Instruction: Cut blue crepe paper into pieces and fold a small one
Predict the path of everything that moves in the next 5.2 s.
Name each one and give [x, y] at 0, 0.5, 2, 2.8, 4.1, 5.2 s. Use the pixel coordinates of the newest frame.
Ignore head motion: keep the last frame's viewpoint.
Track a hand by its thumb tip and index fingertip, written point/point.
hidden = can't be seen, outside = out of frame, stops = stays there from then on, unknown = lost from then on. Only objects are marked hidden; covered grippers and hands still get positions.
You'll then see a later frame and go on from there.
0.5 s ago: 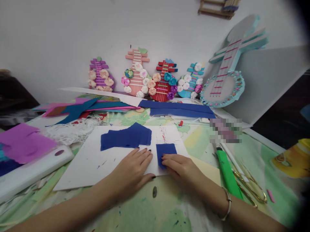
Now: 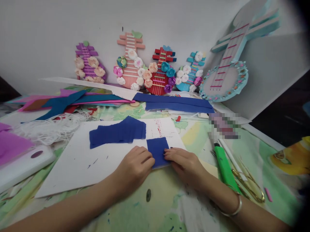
left hand: [153, 161]/[155, 165] [154, 163]/[159, 167] [152, 157]/[157, 158] [153, 156]/[156, 155] [152, 156]/[156, 155] [154, 165]/[160, 169]
right hand: [173, 159]/[164, 159] [172, 163]/[165, 163] [165, 155]/[159, 158] [164, 158]/[161, 155] [164, 155]/[160, 157] [164, 156]/[157, 158]

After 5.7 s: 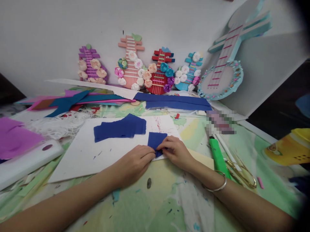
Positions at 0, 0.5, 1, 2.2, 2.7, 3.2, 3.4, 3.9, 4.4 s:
left hand: [151, 161]/[158, 157] [151, 161]/[162, 156] [150, 161]/[161, 156] [149, 160]/[161, 155] [149, 161]/[159, 154] [151, 159]/[157, 153] [150, 160]/[157, 153] [149, 158]/[157, 148] [147, 151]/[155, 155]
right hand: [163, 149]/[156, 150] [163, 149]/[158, 145] [164, 147]/[159, 144] [167, 148]/[162, 143] [168, 151]/[159, 150] [165, 158]/[157, 156] [164, 160]/[157, 157] stops

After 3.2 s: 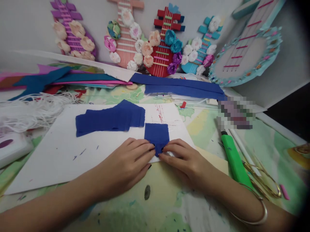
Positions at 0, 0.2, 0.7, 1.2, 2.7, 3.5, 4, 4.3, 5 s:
left hand: [150, 162]/[159, 154] [149, 163]/[158, 154] [147, 161]/[159, 147] [145, 151]/[155, 156] [150, 147]/[154, 145] [150, 145]/[154, 146] [150, 146]/[155, 147] stops
right hand: [169, 161]/[159, 158] [168, 164]/[158, 159] [168, 165]/[157, 160] [169, 165]/[158, 160] [169, 164]/[158, 160] [169, 149]/[165, 153] [167, 149]/[161, 153] [164, 147]/[159, 147] [163, 148]/[160, 146]

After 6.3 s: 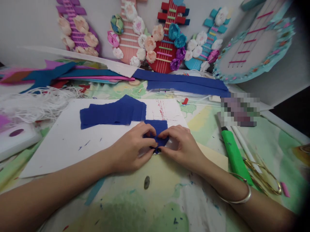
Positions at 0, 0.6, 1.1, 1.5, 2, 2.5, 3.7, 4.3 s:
left hand: [152, 149]/[158, 149] [153, 147]/[160, 147] [154, 148]/[160, 148] [154, 149]/[161, 147] [153, 149]/[163, 149] [155, 159]/[162, 150] [152, 165]/[158, 149] [151, 171]/[160, 151]
right hand: [160, 147]/[159, 139] [163, 146]/[159, 140] [166, 139]/[161, 138] [166, 139]/[161, 139] [166, 139]/[161, 139] [164, 142]/[159, 137] stops

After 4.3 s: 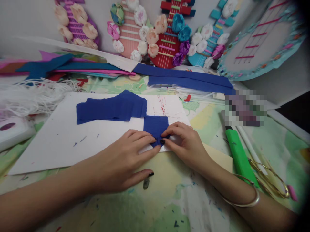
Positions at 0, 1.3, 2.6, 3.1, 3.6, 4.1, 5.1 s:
left hand: [151, 170]/[161, 150] [154, 177]/[165, 149] [145, 156]/[156, 150] [144, 154]/[157, 148] [145, 154]/[157, 145] [146, 153]/[157, 146] [144, 167]/[158, 147]
right hand: [165, 140]/[162, 137] [173, 133]/[169, 132] [170, 155]/[159, 151] [169, 156]/[160, 150] [169, 156]/[156, 148] [168, 156]/[156, 147] [165, 156]/[155, 150]

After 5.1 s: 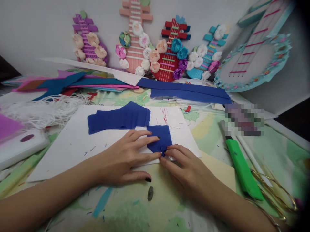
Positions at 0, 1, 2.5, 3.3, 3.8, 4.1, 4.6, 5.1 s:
small blue crepe paper square: [159, 139] [156, 145] [161, 154] [160, 156] [159, 156] [159, 155] stops
left hand: [149, 178]/[162, 157] [143, 163]/[155, 147] [156, 173]/[158, 147] [147, 161]/[153, 166] [146, 166]/[154, 174] [148, 161]/[154, 172] [155, 157]/[154, 161] [155, 157]/[154, 162]
right hand: [169, 166]/[159, 160] [172, 161]/[170, 154] [170, 169]/[165, 167] [177, 164]/[169, 167] [176, 165]/[170, 168] [176, 163]/[168, 169] [166, 158]/[164, 161] [165, 157]/[164, 162]

